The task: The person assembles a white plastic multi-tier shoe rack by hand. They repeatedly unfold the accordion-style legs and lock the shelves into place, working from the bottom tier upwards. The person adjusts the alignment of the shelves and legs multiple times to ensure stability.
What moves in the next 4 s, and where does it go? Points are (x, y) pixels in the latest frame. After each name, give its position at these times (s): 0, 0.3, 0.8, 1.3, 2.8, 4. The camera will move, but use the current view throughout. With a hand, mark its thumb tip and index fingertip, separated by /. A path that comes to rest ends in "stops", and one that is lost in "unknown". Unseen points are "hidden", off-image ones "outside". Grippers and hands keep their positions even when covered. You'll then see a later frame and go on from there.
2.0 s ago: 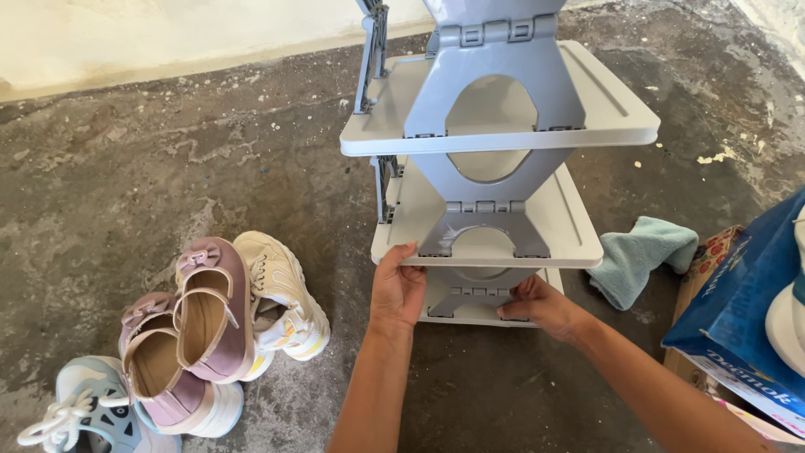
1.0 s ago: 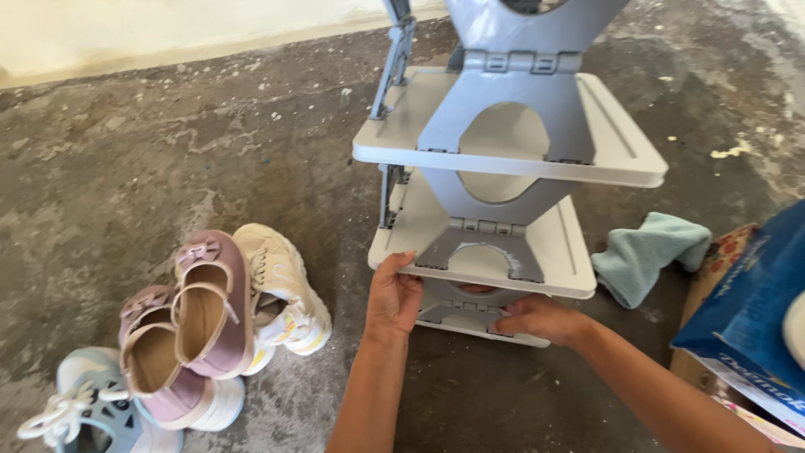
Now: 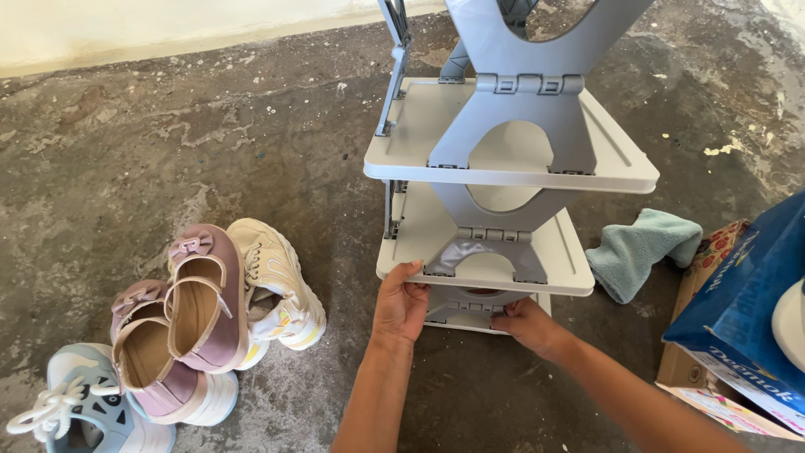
left hand: (415, 263)/(412, 249) (422, 271)/(417, 254) (425, 278)/(420, 258) (424, 271)/(419, 256) (474, 284)/(473, 279) (466, 293)/(467, 287)
right hand: (494, 324)/(486, 307) (499, 322)/(485, 299) (585, 266)/(547, 253) (511, 328)/(509, 310) (510, 303)/(503, 292) (507, 314)/(498, 295)

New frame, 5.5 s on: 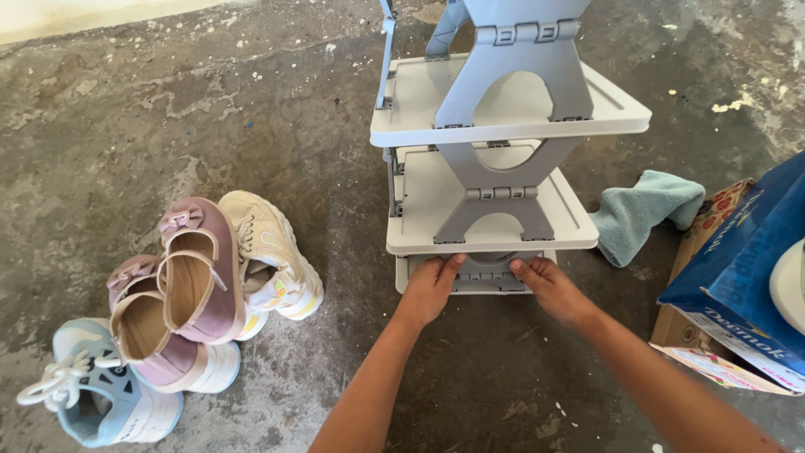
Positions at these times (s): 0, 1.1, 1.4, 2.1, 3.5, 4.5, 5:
white and grey folding shoe rack: (498, 151) (500, 148) (499, 144) (501, 147) (497, 149) (501, 127) (510, 128)
left hand: (461, 255)/(451, 278) (465, 264)/(462, 274) (468, 263)/(466, 270) (469, 267)/(463, 273) (461, 250)/(453, 266) (355, 182)/(367, 190) (395, 173)/(420, 187)
right hand: (516, 264)/(506, 280) (520, 265)/(509, 274) (516, 264)/(503, 272) (527, 260)/(509, 258) (509, 270)/(501, 278) (566, 218)/(553, 210) (592, 205)/(573, 198)

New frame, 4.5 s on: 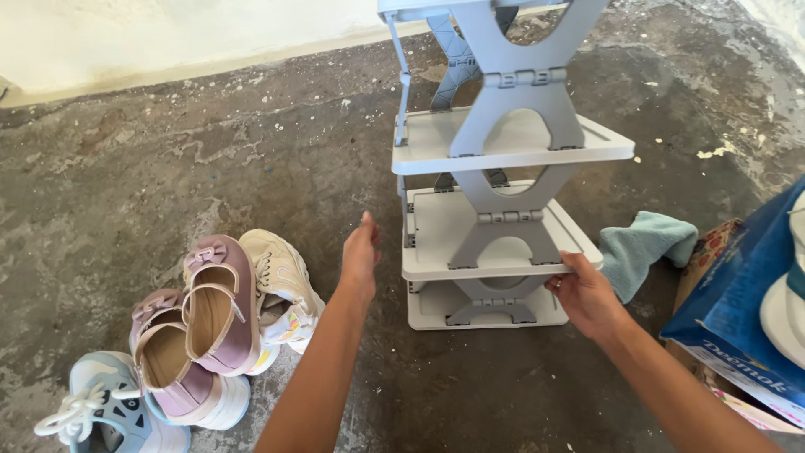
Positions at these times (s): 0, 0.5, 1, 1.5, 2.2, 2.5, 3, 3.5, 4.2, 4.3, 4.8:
white and grey folding shoe rack: (501, 170) (510, 171) (509, 169) (497, 186) (477, 190) (474, 189) (408, 173) (378, 171) (387, 164) (392, 159) (472, 158)
left hand: (367, 219)/(377, 227) (404, 212)/(427, 225) (401, 203)/(423, 206) (409, 236)/(417, 243) (417, 256)/(426, 258) (421, 259)/(427, 257) (415, 288)/(422, 285) (408, 301)/(423, 310) (406, 296)/(417, 307) (399, 289)/(414, 303) (409, 260)/(426, 276)
right hand: (565, 253)/(552, 246) (589, 241)/(571, 234) (587, 240)/(568, 234) (601, 242)/(581, 243) (523, 287)/(512, 302) (524, 282)/(517, 273) (552, 275)/(528, 266) (549, 253)/(524, 250) (546, 243)/(528, 247) (549, 239)/(530, 241) (584, 227)/(560, 233)

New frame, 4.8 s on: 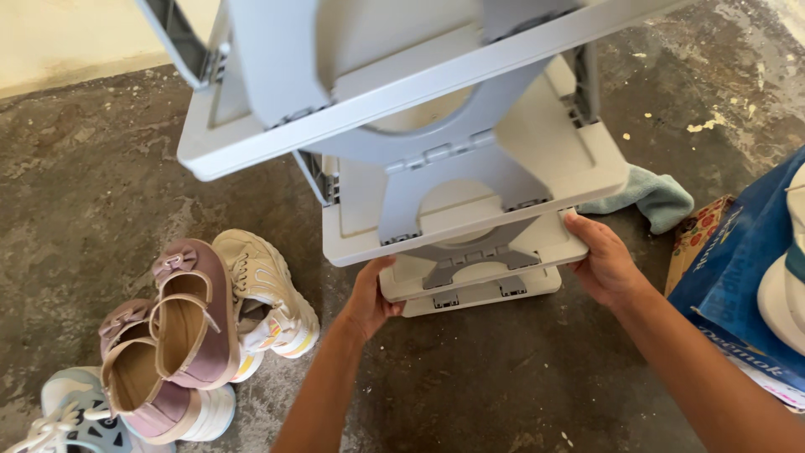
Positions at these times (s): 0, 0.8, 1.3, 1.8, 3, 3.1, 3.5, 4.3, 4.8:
white and grey folding shoe rack: (453, 145) (471, 150) (472, 145) (488, 143) (514, 143) (524, 144) (546, 158) (517, 151) (519, 156)
left hand: (392, 256)/(411, 271) (405, 251)/(408, 239) (400, 240)/(406, 233) (405, 229)/(407, 226) (408, 221)/(406, 215) (412, 221)/(414, 211) (420, 222)/(424, 209) (412, 239)/(413, 220) (409, 240)/(408, 229)
right hand: (573, 213)/(548, 220) (517, 288)/(507, 259) (515, 277)/(492, 254) (521, 281)/(503, 267) (502, 283)/(498, 271) (503, 288)/(498, 268) (493, 285)/(489, 274) (492, 290)/(485, 262) (480, 293)/(480, 264)

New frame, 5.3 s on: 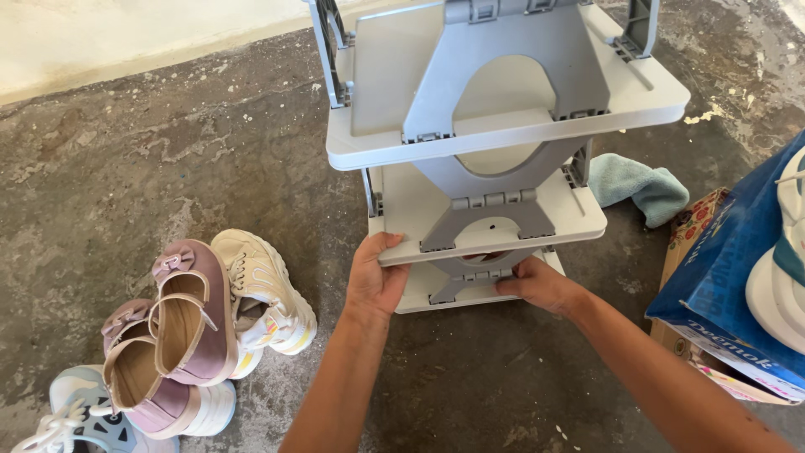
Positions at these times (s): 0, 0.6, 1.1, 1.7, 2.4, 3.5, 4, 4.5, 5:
white and grey folding shoe rack: (493, 148) (499, 154) (503, 156) (508, 160) (511, 166) (494, 157) (501, 162) (508, 167) (503, 164)
left hand: (394, 238)/(394, 227) (399, 242)/(398, 231) (399, 242)/(399, 232) (401, 242)/(403, 235) (403, 249)/(406, 237) (395, 255)/(402, 242) stops
right hand: (497, 289)/(483, 265) (476, 290)/(476, 261) (493, 298)/(495, 288) (506, 298)/(487, 278) (501, 299)/(491, 280) (495, 284)/(495, 267) (498, 299)/(492, 294) (495, 300)/(502, 304) (490, 306)/(487, 289)

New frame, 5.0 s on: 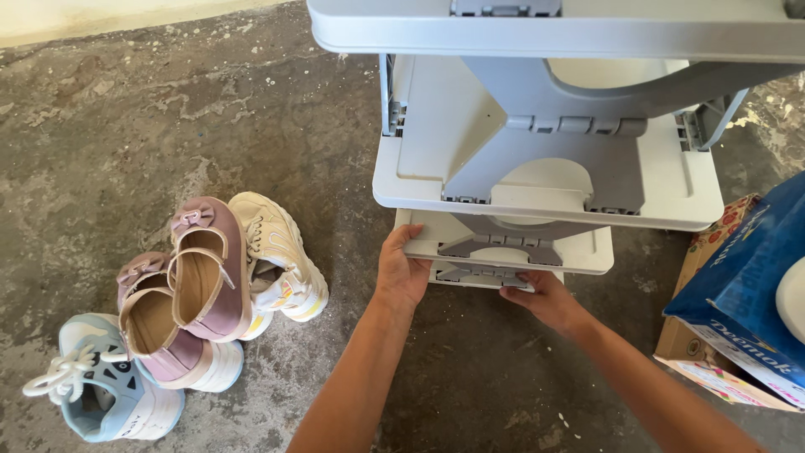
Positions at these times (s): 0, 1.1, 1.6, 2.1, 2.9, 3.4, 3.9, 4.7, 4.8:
white and grey folding shoe rack: (535, 148) (533, 148) (533, 145) (534, 143) (524, 146) (525, 143) (526, 135) (511, 131) (517, 133)
left hand: (415, 226)/(422, 214) (477, 270)/(471, 252) (478, 274)/(471, 260) (480, 275)/(471, 259) (472, 268)/(468, 264) (469, 270)/(469, 260) (475, 253)/(471, 239) (473, 246)/(457, 263) (474, 245)/(464, 257)
right hand: (505, 291)/(502, 275) (522, 271)/(514, 263) (521, 274)/(513, 263) (519, 270)/(513, 267) (522, 271)/(511, 269) (523, 277)/(518, 272) (528, 250)/(523, 247) (528, 249)/(518, 246) (519, 256)/(517, 260)

